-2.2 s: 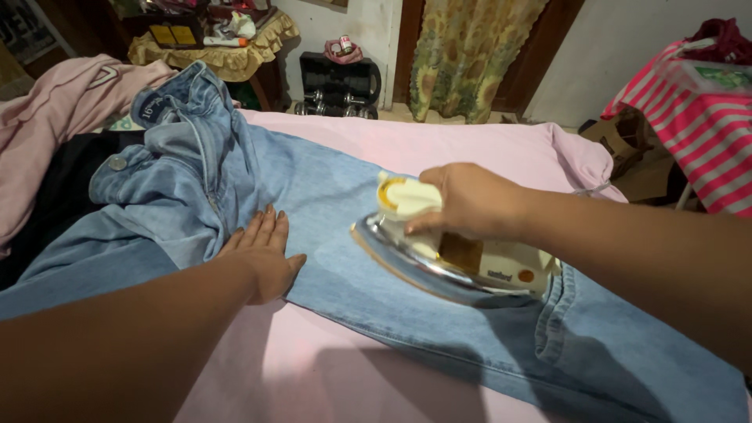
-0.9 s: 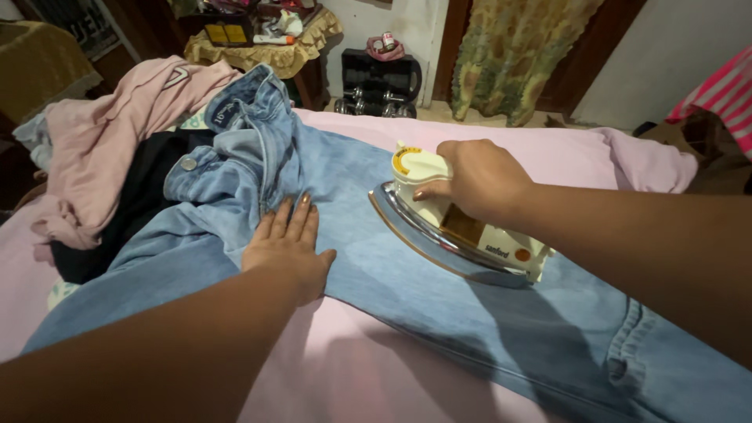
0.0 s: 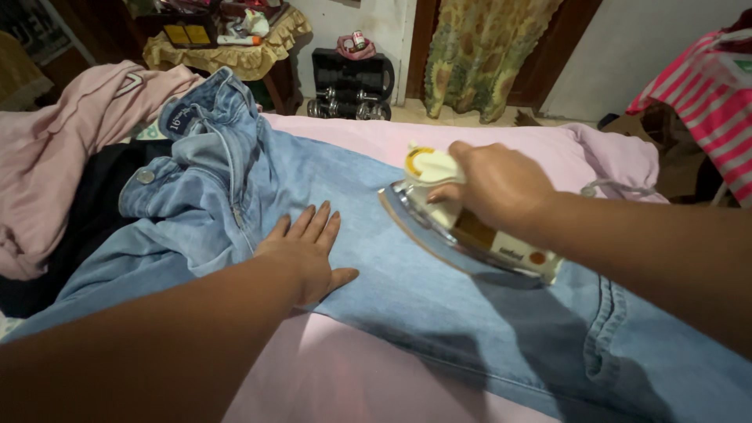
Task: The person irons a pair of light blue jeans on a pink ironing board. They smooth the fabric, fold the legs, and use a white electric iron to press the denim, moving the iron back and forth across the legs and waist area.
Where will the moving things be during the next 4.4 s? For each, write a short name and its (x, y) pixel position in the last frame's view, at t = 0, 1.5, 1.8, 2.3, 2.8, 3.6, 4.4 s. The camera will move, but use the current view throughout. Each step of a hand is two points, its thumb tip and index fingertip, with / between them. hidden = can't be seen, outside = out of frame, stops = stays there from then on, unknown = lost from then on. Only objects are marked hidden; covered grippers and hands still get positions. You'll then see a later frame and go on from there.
white electric iron: (470, 226) (535, 265) (552, 323) (544, 253) (535, 210) (551, 151) (546, 140)
left hand: (356, 270)/(336, 213) (354, 286)/(327, 214) (352, 287)/(326, 213) unknown
right hand: (427, 203)/(462, 176) (469, 243)/(482, 217) (472, 310)/(487, 266) (484, 218)/(521, 195) (490, 195)/(523, 163) (523, 132)/(542, 104) (510, 394)/(486, 304)

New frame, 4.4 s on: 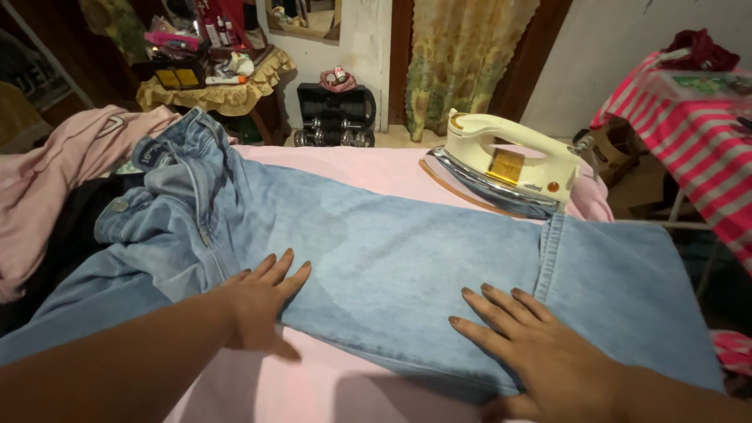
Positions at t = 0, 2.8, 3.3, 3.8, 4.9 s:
light blue jeans: (323, 253) (385, 293) (377, 297) (371, 294) (413, 298)
left hand: (301, 347)/(304, 263) (317, 292)/(319, 259) (312, 277)/(297, 203) (299, 250)/(262, 187) (219, 291)/(223, 327)
right hand: (484, 408)/(455, 319) (654, 318)/(676, 282) (473, 280)/(483, 241) (501, 259)/(527, 263) (591, 318)/(607, 321)

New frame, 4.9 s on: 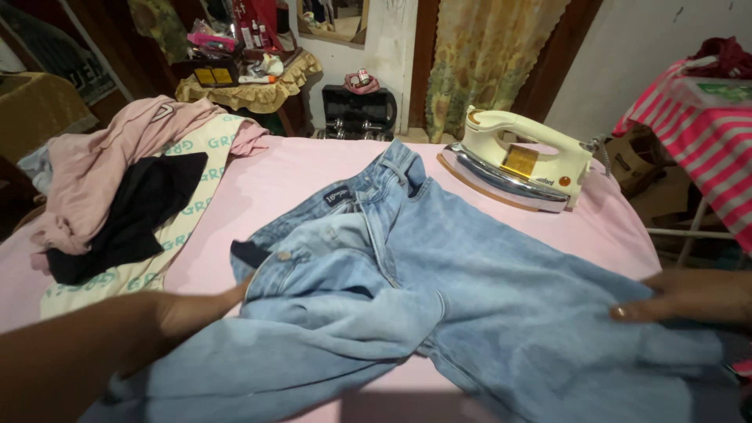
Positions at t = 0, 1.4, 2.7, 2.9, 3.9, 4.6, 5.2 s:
left hand: (264, 273)/(264, 307) (381, 235)/(365, 250) (367, 209)/(343, 174) (413, 274)/(408, 239) (398, 285)/(387, 249) (395, 279)/(367, 241) (391, 282)/(363, 246)
right hand: (620, 323)/(636, 329) (498, 264)/(517, 273) (503, 235)/(521, 219) (499, 289)/(524, 291) outside (445, 316)/(437, 264) (546, 268)/(560, 285)

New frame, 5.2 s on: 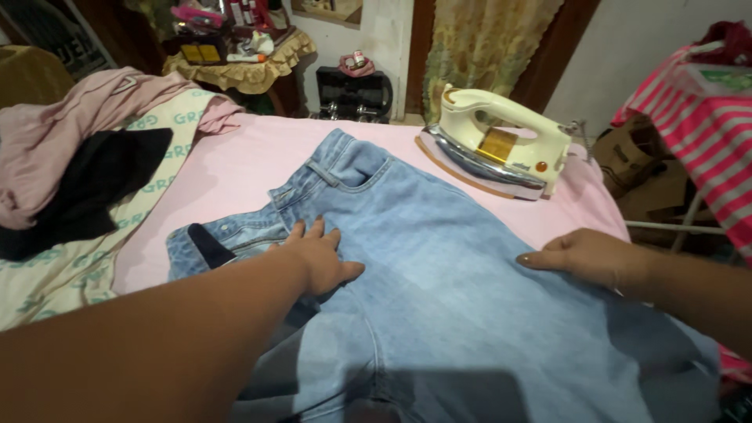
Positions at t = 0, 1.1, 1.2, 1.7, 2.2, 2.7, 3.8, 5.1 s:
white electric iron: (496, 143) (496, 143) (496, 143) (496, 143) (496, 143) (500, 154) (502, 169) (487, 266)
left hand: (362, 268)/(337, 230) (360, 267)/(335, 225) (362, 265)/(340, 220) (384, 319)/(382, 247) (379, 294)/(365, 232) (372, 301)/(362, 228) (371, 296)/(346, 215) (366, 308)/(311, 228)
right hand: (523, 257)/(537, 275) (563, 279)/(590, 272) (546, 268)/(568, 243) (408, 316)/(399, 264) (468, 247)/(480, 200) (493, 142)/(511, 122) (470, 145)/(501, 137) (433, 246)/(448, 234)

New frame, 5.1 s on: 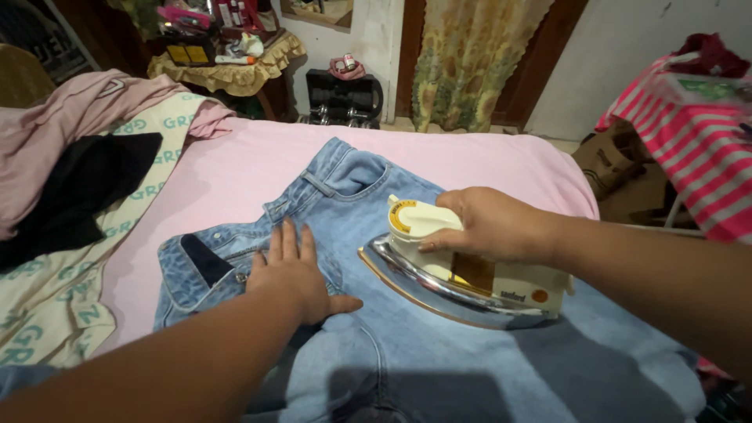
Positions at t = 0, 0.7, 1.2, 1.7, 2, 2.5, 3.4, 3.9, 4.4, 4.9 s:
white electric iron: (470, 266) (413, 247) (471, 256) (498, 319) (484, 291) (471, 236) (499, 360) (460, 313) (441, 270) (448, 247)
left hand: (357, 307)/(302, 228) (365, 311)/(311, 236) (378, 335)/(330, 244) (376, 329)/(326, 245) (375, 328)/(325, 246) (373, 327)/(324, 242) (364, 334)/(326, 243) (370, 332)/(328, 245) (374, 330)/(331, 243) (377, 294)/(342, 240)
right hand: (421, 246)/(437, 234) (367, 224)/(398, 198) (426, 210)/(462, 198) (433, 273)/(472, 255) (432, 245)/(481, 230) (436, 186)/(474, 179) (423, 311)/(459, 285) (408, 267)/(454, 246) (392, 228)/(433, 208) (409, 191)/(448, 185)

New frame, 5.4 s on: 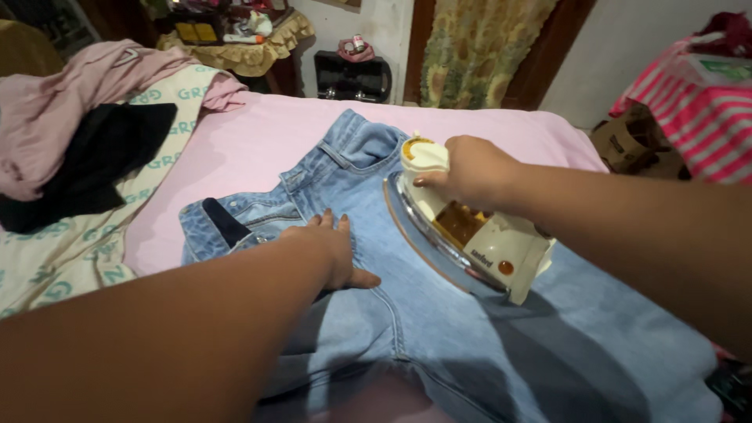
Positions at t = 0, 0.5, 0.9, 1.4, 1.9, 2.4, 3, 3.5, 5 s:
white electric iron: (463, 223) (482, 276) (538, 243) (528, 263) (513, 222) (513, 258) (526, 350) (504, 235) (479, 202)
right hand: (416, 184)/(452, 178) (436, 240)/(474, 219) (496, 189)/(536, 182) (481, 229)/(492, 218) (468, 195)/(494, 166) (464, 225)/(479, 219) (467, 326)/(492, 285) (461, 196)/(493, 183) (438, 159)/(473, 155)

